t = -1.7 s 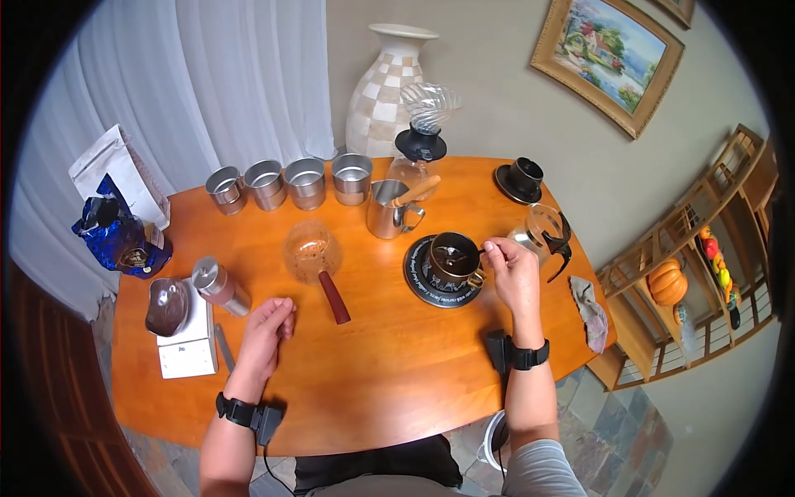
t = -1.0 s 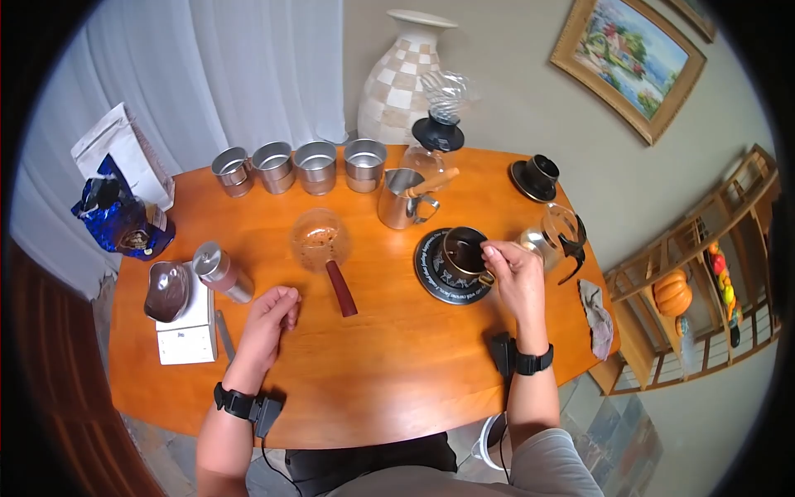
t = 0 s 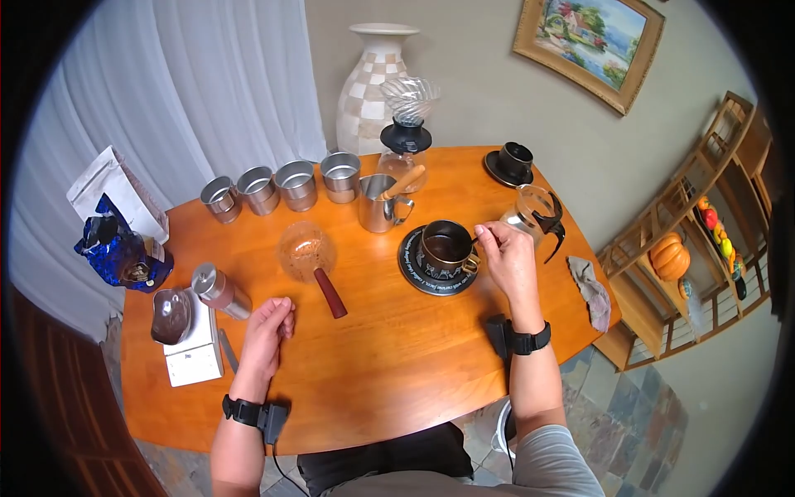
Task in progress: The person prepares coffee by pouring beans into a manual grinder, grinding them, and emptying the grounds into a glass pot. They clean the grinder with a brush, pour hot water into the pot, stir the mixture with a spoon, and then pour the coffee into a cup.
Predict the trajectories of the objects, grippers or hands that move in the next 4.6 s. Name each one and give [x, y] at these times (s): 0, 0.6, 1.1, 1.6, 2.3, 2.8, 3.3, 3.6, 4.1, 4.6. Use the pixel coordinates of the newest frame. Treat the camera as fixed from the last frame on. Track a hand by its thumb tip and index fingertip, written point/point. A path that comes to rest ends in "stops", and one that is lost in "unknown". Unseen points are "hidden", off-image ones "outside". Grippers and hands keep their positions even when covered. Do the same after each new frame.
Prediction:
right hand: [477, 228]/[482, 232] [477, 227]/[476, 230] [477, 227]/[477, 232] [475, 228]/[474, 232] [467, 232]/[463, 234] [478, 227]/[480, 231] [476, 227]/[476, 233] stops

